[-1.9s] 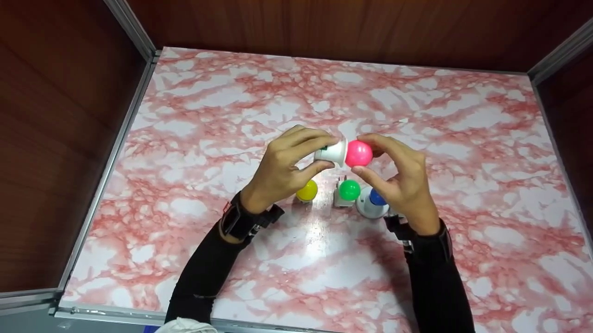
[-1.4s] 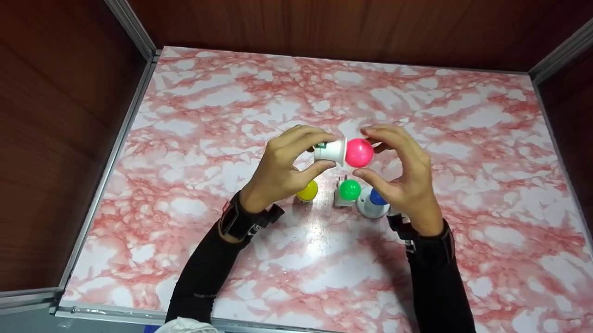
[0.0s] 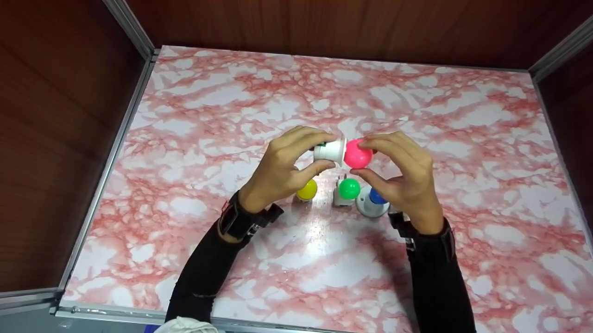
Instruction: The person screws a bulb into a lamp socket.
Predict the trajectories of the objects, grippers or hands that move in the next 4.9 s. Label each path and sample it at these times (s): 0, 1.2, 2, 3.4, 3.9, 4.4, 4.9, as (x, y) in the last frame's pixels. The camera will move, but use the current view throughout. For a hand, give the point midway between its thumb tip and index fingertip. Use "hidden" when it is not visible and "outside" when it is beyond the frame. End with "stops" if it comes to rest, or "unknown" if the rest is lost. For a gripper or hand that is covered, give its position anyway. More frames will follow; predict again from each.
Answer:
pink light bulb: (358, 154) (362, 144) (344, 149) (282, 174) (281, 183) (282, 186) (288, 187)
white lamp socket with green label: (330, 151) (333, 146) (318, 152) (277, 183) (278, 191) (280, 195) (287, 197)
left hand: (341, 149) (337, 145) (321, 150) (283, 180) (284, 186) (284, 188) (290, 191)
right hand: (360, 153) (364, 146) (347, 145) (283, 175) (287, 183) (284, 177) (380, 142)

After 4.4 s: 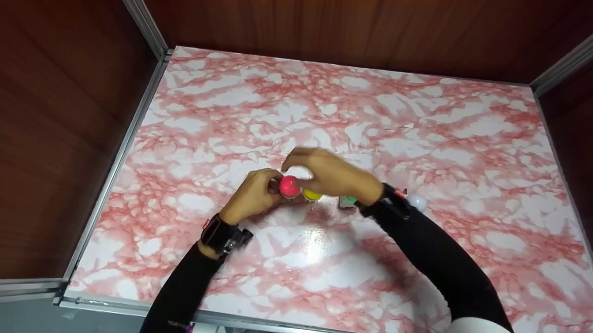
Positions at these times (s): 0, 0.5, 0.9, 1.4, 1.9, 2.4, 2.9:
pink light bulb: (289, 186) (296, 187) (301, 187) stops
white lamp socket with green label: (287, 195) (294, 198) (298, 197) stops
yellow bulb in socket: (312, 194) (312, 194) (312, 194) (312, 194) (325, 188) (326, 188) (333, 190)
left hand: (292, 188) (297, 191) (304, 191) (304, 191) (303, 191) (303, 191) (309, 191)
right hand: (293, 176) (390, 145) (407, 156) (339, 185) (327, 186) (327, 185) (334, 187)

